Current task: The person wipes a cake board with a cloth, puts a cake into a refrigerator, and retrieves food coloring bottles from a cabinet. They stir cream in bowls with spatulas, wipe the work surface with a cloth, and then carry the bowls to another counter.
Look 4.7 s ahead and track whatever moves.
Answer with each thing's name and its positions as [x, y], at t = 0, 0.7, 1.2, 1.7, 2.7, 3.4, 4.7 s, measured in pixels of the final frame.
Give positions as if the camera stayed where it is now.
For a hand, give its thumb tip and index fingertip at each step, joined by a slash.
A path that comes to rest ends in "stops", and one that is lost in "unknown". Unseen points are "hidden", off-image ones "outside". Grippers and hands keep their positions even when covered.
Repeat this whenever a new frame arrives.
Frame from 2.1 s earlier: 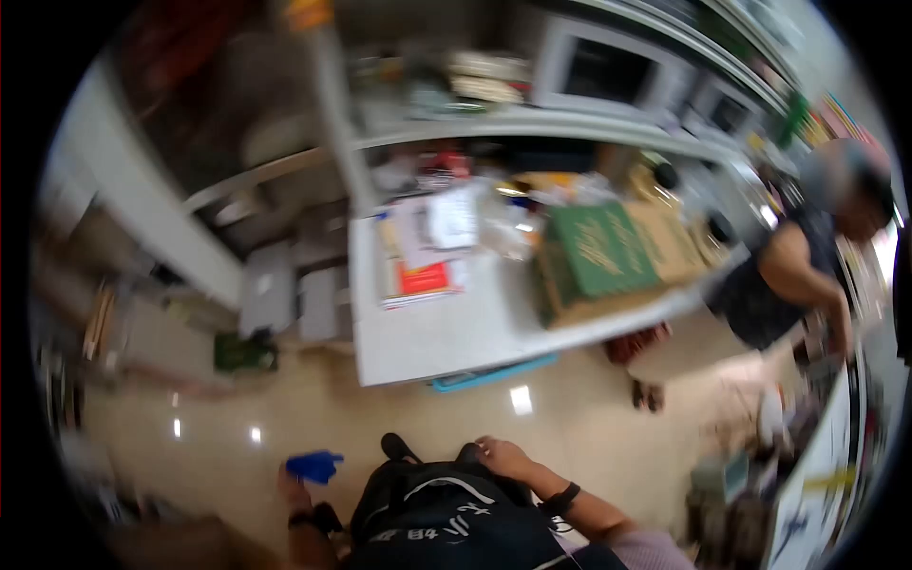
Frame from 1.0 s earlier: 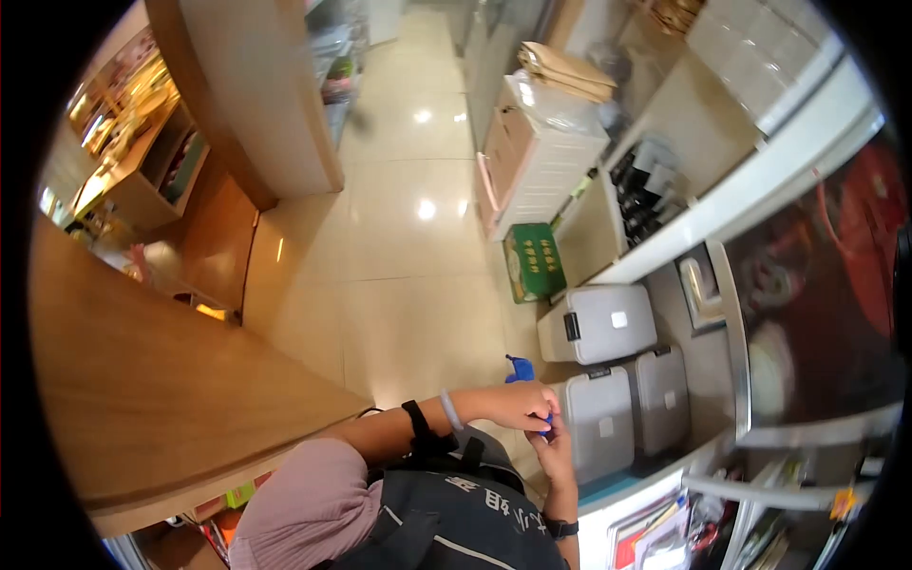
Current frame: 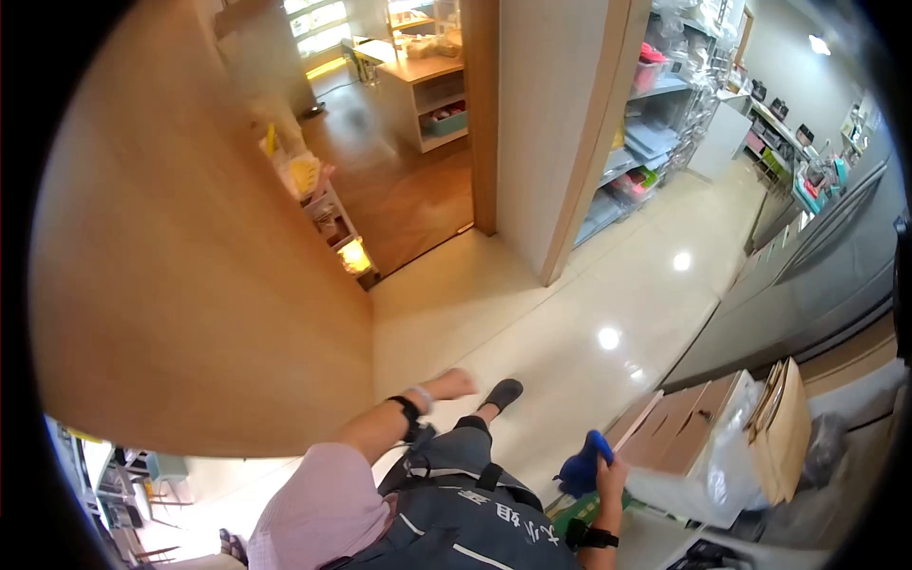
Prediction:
blue cloth: [583, 465] [648, 413] [728, 294] [739, 259] [774, 197] [768, 180] [788, 133]
left hand: [473, 387]/[463, 391] [575, 252]/[565, 256] [654, 207]/[646, 206] [649, 173]/[645, 173] [738, 131]/[739, 129] [735, 113]/[737, 112] [787, 131]/[787, 132]
right hand: [602, 450]/[604, 449] [651, 404]/[653, 411] [731, 288]/[732, 299] [744, 258]/[744, 264] [775, 197]/[777, 201] [770, 180]/[771, 184] [787, 133]/[788, 134]

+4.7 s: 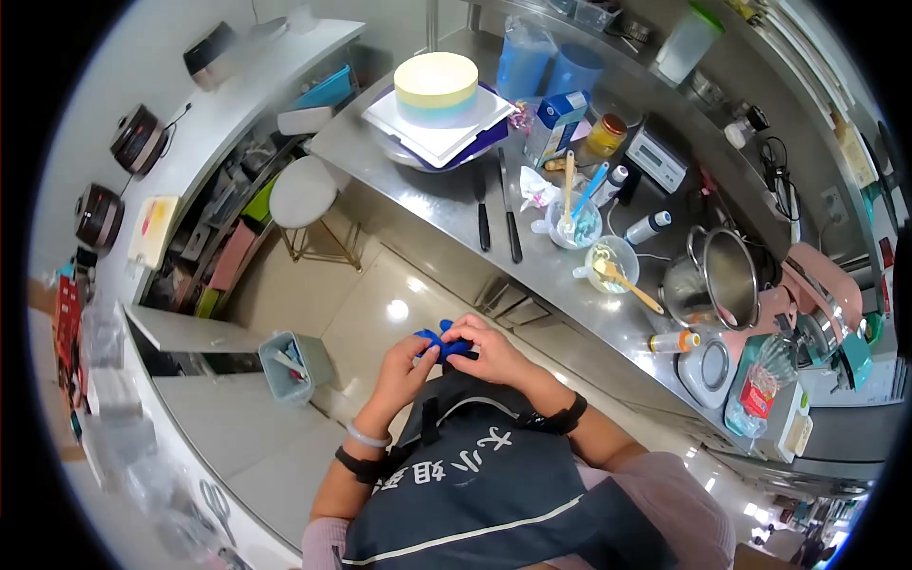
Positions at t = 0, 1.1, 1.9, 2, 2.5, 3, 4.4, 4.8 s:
blue cloth: [446, 343] [406, 173] [410, 157] [405, 157] [405, 155] [428, 129] [421, 127] [413, 126]
cake turntable with purple mat: [445, 154] [445, 154] [383, 117] [383, 117] [385, 119] [384, 115] stops
left hand: [437, 348]/[436, 344] [379, 158]/[397, 166] [373, 108]/[377, 113] stops
right hand: [454, 352]/[447, 332] [425, 170]/[432, 168] [439, 139]/[446, 132] [440, 138]/[446, 132] [439, 138]/[446, 132] [426, 136]/[433, 128] [418, 135]/[426, 126] [410, 135]/[418, 124]

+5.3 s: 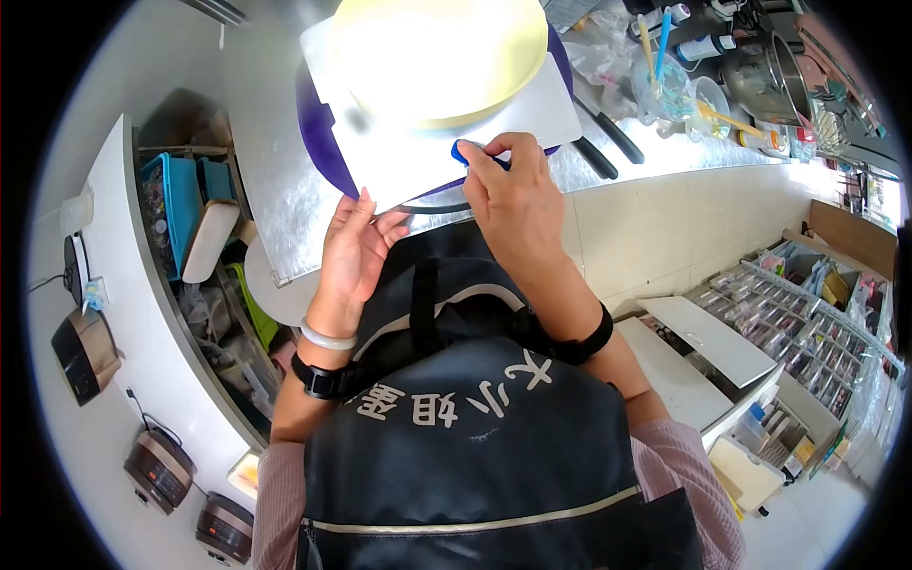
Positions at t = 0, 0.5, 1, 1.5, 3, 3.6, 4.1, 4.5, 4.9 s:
blue cloth: [460, 151] [457, 155] [503, 211] [508, 205] [457, 152] [443, 155] [460, 155] [504, 205] [505, 206]
cake turntable with purple mat: [428, 204] [372, 185] [399, 193] [402, 196] [422, 201] [351, 191] [381, 194] [391, 197] [390, 198]
left hand: [364, 188]/[374, 180] [432, 213]/[444, 205] [284, 121]/[319, 118] [290, 122]/[312, 111] [346, 185]/[355, 195] [384, 199]/[407, 200] [348, 192]/[358, 189] [283, 117]/[319, 113] [284, 117]/[317, 113]
right hand: [475, 172]/[470, 143] [473, 176]/[466, 148] [514, 150]/[510, 131] [514, 144]/[507, 124] [472, 172]/[464, 145] [459, 171]/[449, 149] [478, 174]/[465, 151] [517, 147]/[510, 127] [512, 150]/[505, 128]

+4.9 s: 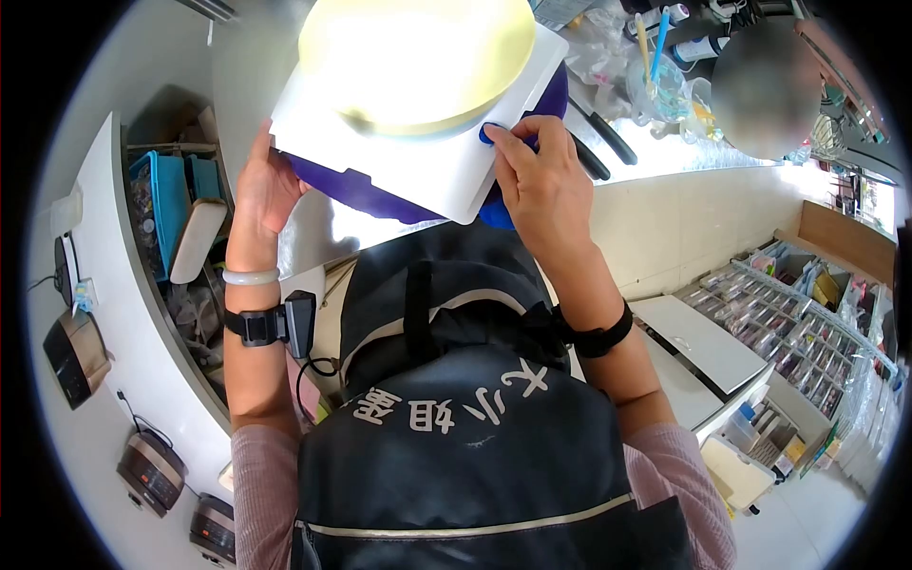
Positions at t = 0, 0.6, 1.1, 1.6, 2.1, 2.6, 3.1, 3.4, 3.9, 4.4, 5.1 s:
blue cloth: [494, 211] [496, 214] [467, 155] [444, 165] [470, 149] [455, 156] [452, 226] [457, 157] [425, 166] [430, 168] [471, 155]
cake turntable with purple mat: [376, 199] [378, 201] [394, 204] [406, 205] [408, 205] [410, 205] [414, 207] [414, 209] [413, 215] [344, 186] [396, 204]
left hand: [268, 117]/[302, 112] [268, 119]/[302, 114] [276, 132]/[313, 127] [296, 159]/[334, 151] [300, 162]/[336, 152] [302, 166]/[338, 153] [317, 178]/[352, 163] [320, 180]/[359, 170] [345, 195]/[380, 188] [411, 227]/[428, 214] [288, 142]/[309, 135]
right hand: [502, 152]/[496, 129] [499, 153]/[492, 133] [482, 173]/[471, 152] [462, 183]/[451, 161] [485, 167]/[477, 142] [469, 173]/[459, 150] [469, 183]/[458, 159] [472, 177]/[466, 151] [441, 181]/[432, 158] [446, 184]/[436, 161] [482, 170]/[475, 148]

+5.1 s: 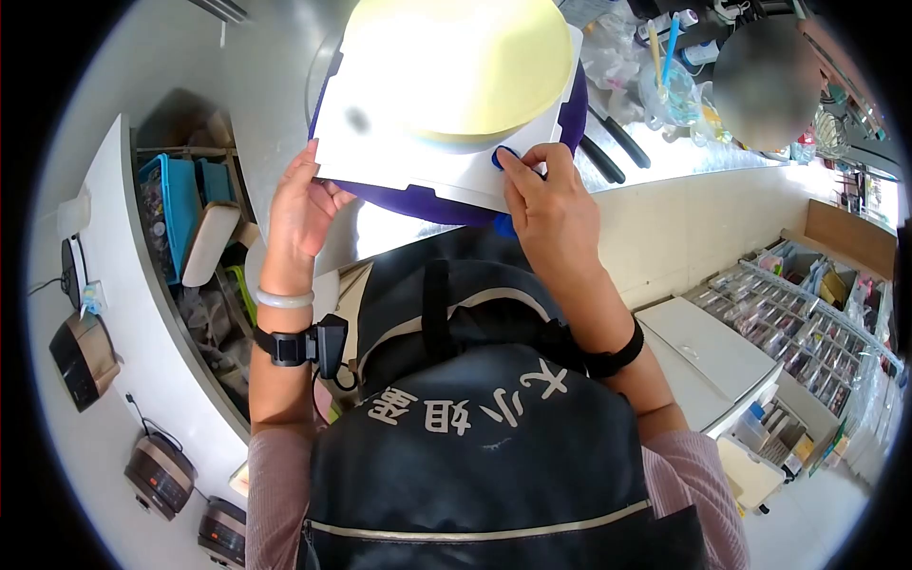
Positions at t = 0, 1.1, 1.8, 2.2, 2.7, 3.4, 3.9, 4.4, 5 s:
blue cloth: [500, 158] [485, 165] [506, 220] [491, 161] [504, 222] [505, 221] [475, 163] [458, 164] [496, 220]
cake turntable with purple mat: [422, 207] [436, 206] [446, 206] [447, 207] [450, 207] [450, 207] [452, 209] [361, 175] [364, 175]
left hand: [313, 143]/[334, 137] [326, 159]/[345, 156] [336, 172]/[353, 166] [342, 176]/[360, 171] [344, 178]/[364, 177] [342, 177]/[364, 176] [361, 190]/[379, 184] [419, 205]/[436, 200] [425, 205]/[439, 201]
right hand: [511, 173]/[504, 152] [499, 179]/[489, 159] [527, 162]/[529, 144] [504, 179]/[500, 156] [524, 171]/[519, 150] [514, 172]/[509, 150] [491, 182]/[484, 160] [474, 179]/[467, 159] [505, 168]/[500, 149]

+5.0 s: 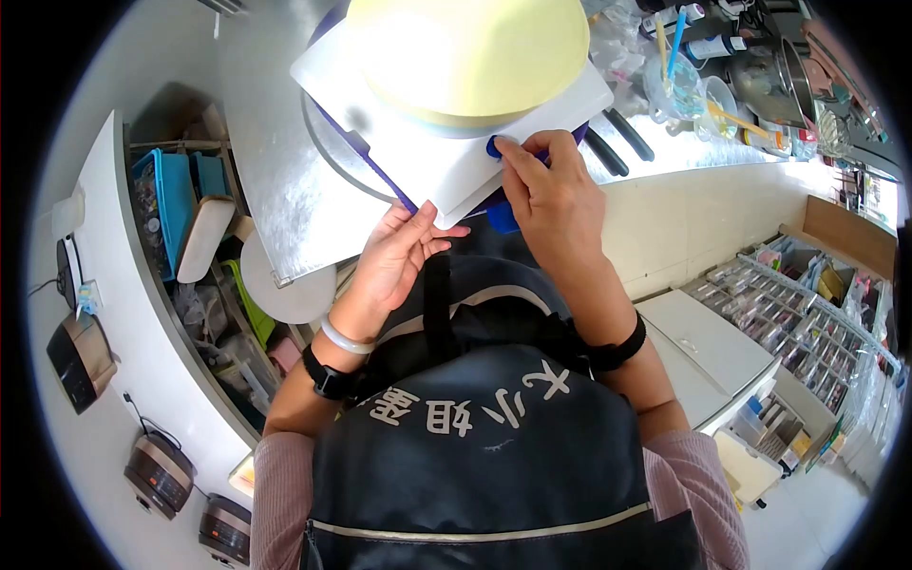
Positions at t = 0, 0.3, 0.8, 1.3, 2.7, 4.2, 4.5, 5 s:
blue cloth: [502, 214] [471, 157] [520, 218] [525, 221] [452, 261] [466, 194] [466, 194] hidden
frosted cake on a white board: [463, 76] [463, 75] [457, 60] [457, 65] [461, 49] stops
cake turntable with purple mat: [363, 167] [365, 164] [435, 186] [435, 186] [370, 153] [433, 127] stops
left hand: [428, 198]/[441, 193] [438, 203]/[452, 195] [318, 144]/[338, 150] [329, 154]/[344, 152] [413, 197]/[432, 194] [412, 232]/[381, 213] [607, 221]/[592, 202] [806, 126]/[793, 107]
right hand: [512, 160]/[507, 141] [489, 169]/[480, 150] [529, 157]/[526, 135] [533, 151]/[530, 130] [458, 198]/[447, 180] [675, 217]/[668, 212] [738, 214]/[734, 215] [824, 139]/[826, 134]

